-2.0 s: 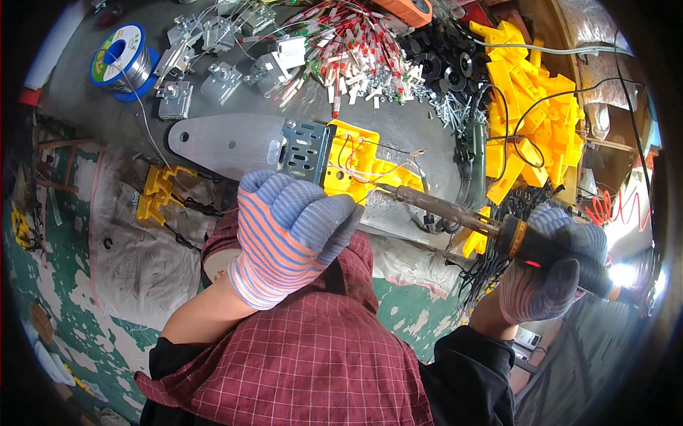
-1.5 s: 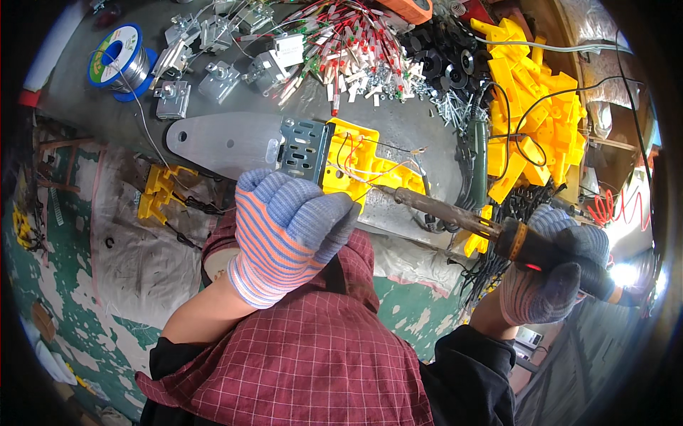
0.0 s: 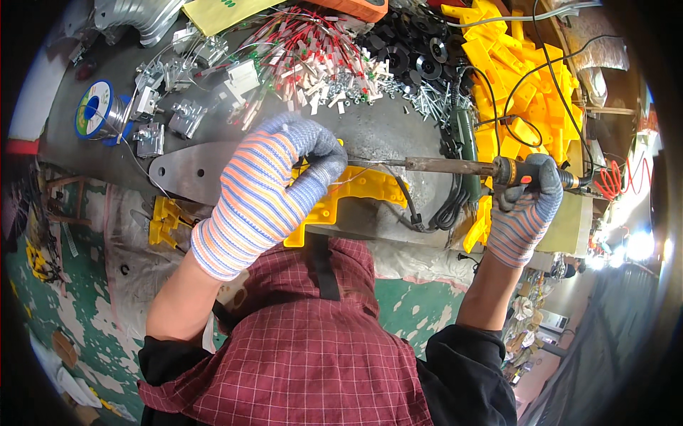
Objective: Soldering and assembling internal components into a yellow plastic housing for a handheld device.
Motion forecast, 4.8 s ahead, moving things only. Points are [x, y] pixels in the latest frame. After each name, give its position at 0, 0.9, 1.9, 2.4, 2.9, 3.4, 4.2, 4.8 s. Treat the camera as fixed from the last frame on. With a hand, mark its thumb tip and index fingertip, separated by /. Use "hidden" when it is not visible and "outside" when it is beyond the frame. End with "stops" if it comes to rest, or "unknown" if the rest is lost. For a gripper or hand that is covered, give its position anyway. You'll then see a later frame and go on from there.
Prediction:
soldering iron with black and orange handle: [504, 170] [504, 176] [474, 198] [468, 196] [467, 198] [468, 199] [469, 201] [512, 79]
thin solder wire strand: [356, 160] [360, 160] [341, 195] [339, 190] [341, 189] [340, 191] [337, 195] [121, 164]
left hand: [331, 165]/[327, 155] [335, 172]/[331, 163] [327, 218]/[326, 216] [324, 210]/[322, 207] [328, 210]/[329, 205] [330, 211]/[330, 206] [324, 213]/[326, 209] [309, 277]/[304, 266]
right hand: [547, 159]/[538, 158] [550, 165]/[542, 161] [527, 206]/[526, 186] [518, 204]/[519, 183] [522, 205]/[517, 185] [518, 207]/[517, 186] [518, 208]/[517, 187] [501, 73]/[510, 67]

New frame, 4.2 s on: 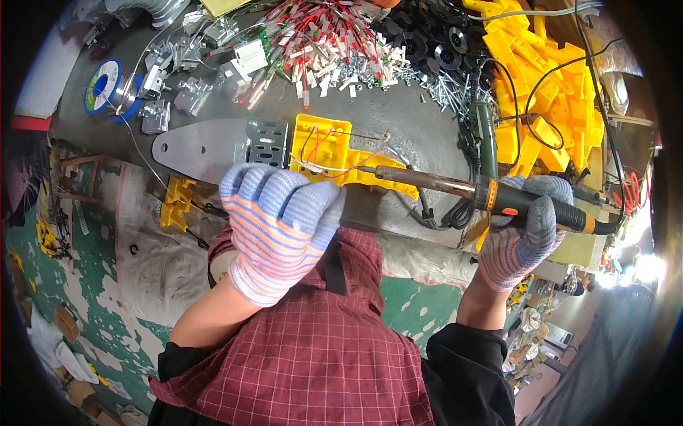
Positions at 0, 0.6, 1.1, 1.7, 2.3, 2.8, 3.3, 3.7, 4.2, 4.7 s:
soldering iron with black and orange handle: [486, 194] [537, 68] [439, 22] stops
yellow plastic housing with metal plate: [312, 150] [312, 150] [312, 150] [312, 150] [332, 130] stops
thin solder wire strand: [346, 179] [126, 136] stops
left hand: [329, 196]/[330, 190] [308, 264]/[304, 252] [336, 194]/[344, 162] [329, 166]/[331, 157] [328, 160]/[327, 155] [329, 164]/[329, 156] [334, 169]/[335, 160] [333, 173]/[338, 164] [335, 169]/[334, 159] [331, 170]/[332, 160]
right hand: [539, 205]/[539, 183] [523, 62]/[532, 58] [455, 46]/[460, 22] [388, 177]/[387, 155] [369, 172]/[368, 154] [368, 170]/[370, 152] [371, 175]/[375, 166] [360, 176]/[357, 163] [370, 182]/[375, 167] [374, 187]/[379, 175]

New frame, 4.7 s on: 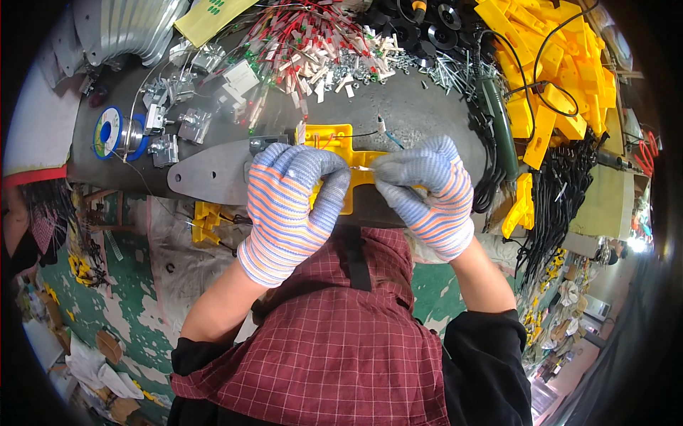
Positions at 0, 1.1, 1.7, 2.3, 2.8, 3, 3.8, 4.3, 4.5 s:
yellow plastic housing with metal plate: [330, 143] [331, 139] [330, 143] [331, 145] [331, 143] [332, 143] [321, 157] [326, 142] [321, 150]
black power cord: [485, 195] [485, 195] [485, 195] [485, 195] [485, 195] [485, 195] [427, 177] [484, 187] [490, 187]
left hand: [337, 177]/[334, 169] [340, 172]/[336, 163] [337, 178]/[337, 167] [334, 181]/[338, 169] [344, 184]/[344, 174] [344, 183]/[345, 172] [339, 185]/[340, 173] [346, 160]/[347, 148] [343, 181]/[347, 159]
right hand: [382, 188]/[384, 176] [384, 185]/[387, 175] [385, 177]/[389, 164] [378, 176]/[378, 164] [380, 185]/[384, 173] [381, 185]/[385, 172] [429, 195]/[440, 173] [426, 172]/[437, 140] [421, 185]/[438, 150]

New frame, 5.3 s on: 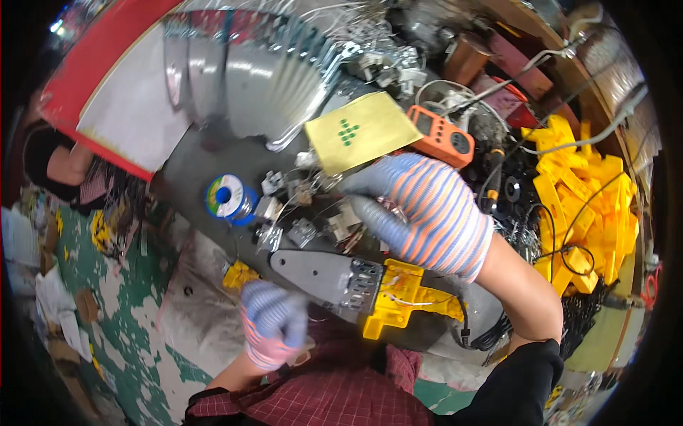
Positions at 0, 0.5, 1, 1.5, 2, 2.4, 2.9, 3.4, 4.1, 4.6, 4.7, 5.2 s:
metal and ceramic thermostat with wire lead: hidden [329, 177] [373, 155] [454, 401] [449, 373] [439, 397] [429, 397] [442, 384] [427, 367] hidden hidden hidden
left hand: [301, 309]/[300, 303] [271, 252]/[266, 241] [299, 219]/[275, 180] [435, 406]/[465, 349] [422, 384]/[434, 349] [360, 342]/[372, 329] [354, 348]/[362, 338] [350, 311]/[357, 269] [344, 314]/[357, 260] [342, 316]/[356, 262] [343, 316]/[357, 262] [351, 318]/[368, 266]
right hand: [369, 204]/[360, 184] [335, 113]/[332, 100] [504, 29]/[462, 59] [556, 278]/[523, 337] [491, 336]/[486, 312] [460, 357]/[440, 345] [428, 368]/[415, 358] [455, 346]/[447, 339] [427, 335]/[416, 327] [427, 337]/[416, 329] [427, 338]/[417, 329] [410, 335]/[403, 323]

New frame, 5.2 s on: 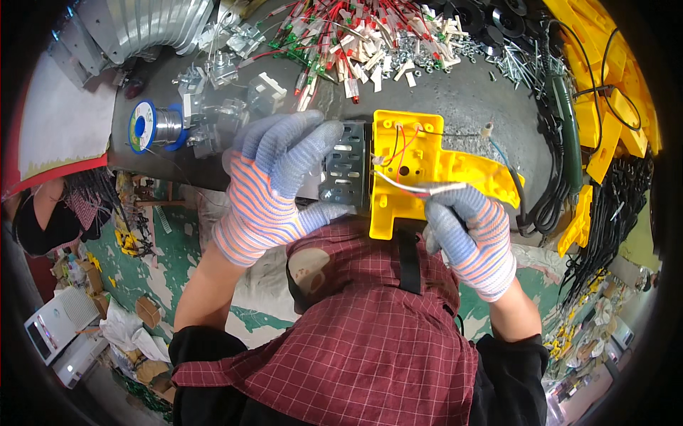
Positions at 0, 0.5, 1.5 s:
yellow plastic housing with metal plate: [390, 168] [396, 151] [405, 153]
left hand: [343, 208]/[329, 123] [360, 198]/[382, 160] [362, 176]/[371, 152]
right hand: [432, 217]/[419, 200] [419, 193]/[416, 161] [358, 287]/[384, 205]

